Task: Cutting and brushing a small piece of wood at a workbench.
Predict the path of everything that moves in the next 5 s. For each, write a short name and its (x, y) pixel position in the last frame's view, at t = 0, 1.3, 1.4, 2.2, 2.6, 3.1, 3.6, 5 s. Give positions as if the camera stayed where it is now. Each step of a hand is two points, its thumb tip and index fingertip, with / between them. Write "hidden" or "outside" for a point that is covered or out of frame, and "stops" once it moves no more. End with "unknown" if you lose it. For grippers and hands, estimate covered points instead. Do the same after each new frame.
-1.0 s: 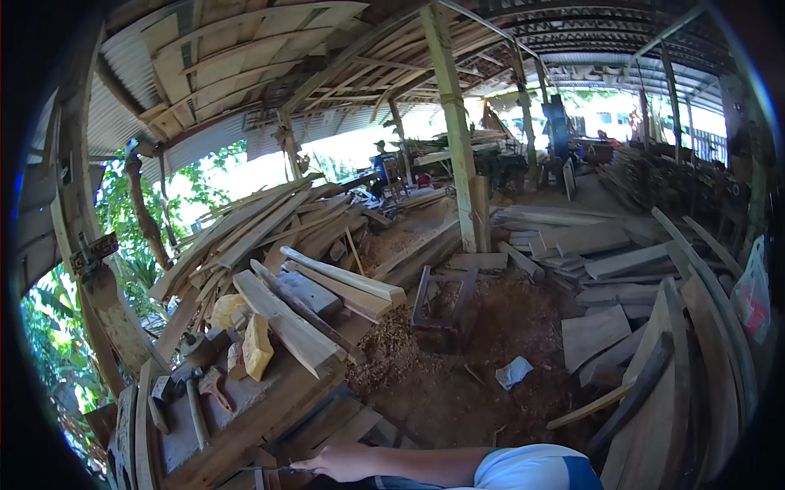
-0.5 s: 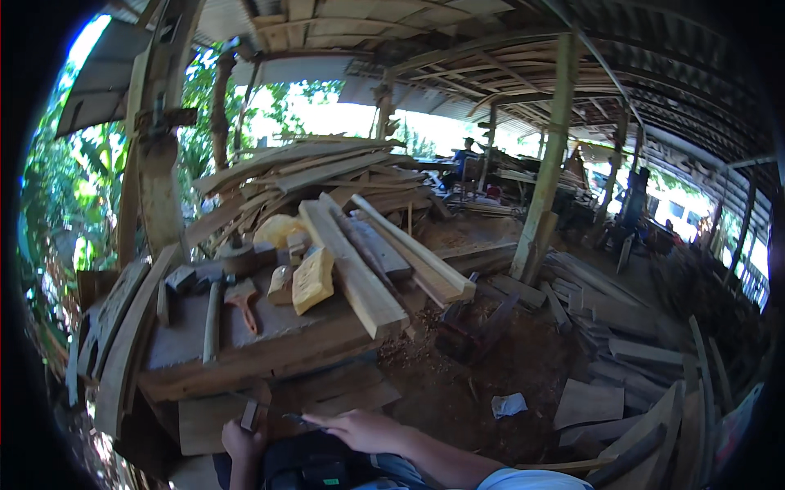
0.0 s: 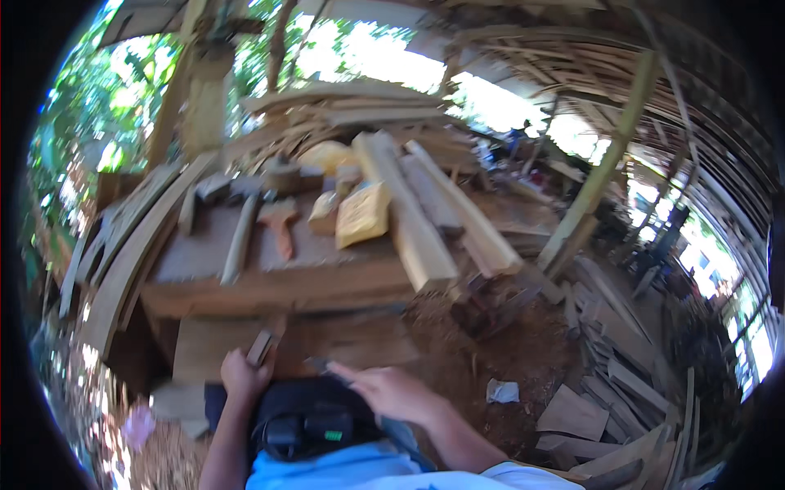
small wooden block: (260, 347) (252, 344) (251, 343) (258, 346) (270, 340) stops
thin dark metal blade tool: (313, 364) (284, 346) (284, 347) (273, 340) (289, 344) (284, 339) (280, 338) (291, 343)
right hand: (352, 389)/(332, 361) (322, 370)/(297, 347) (321, 368)/(295, 346) (318, 372)/(294, 347) (346, 380)/(320, 354) (338, 373)/(311, 348) (332, 367)/(303, 342) (339, 377)/(314, 349)

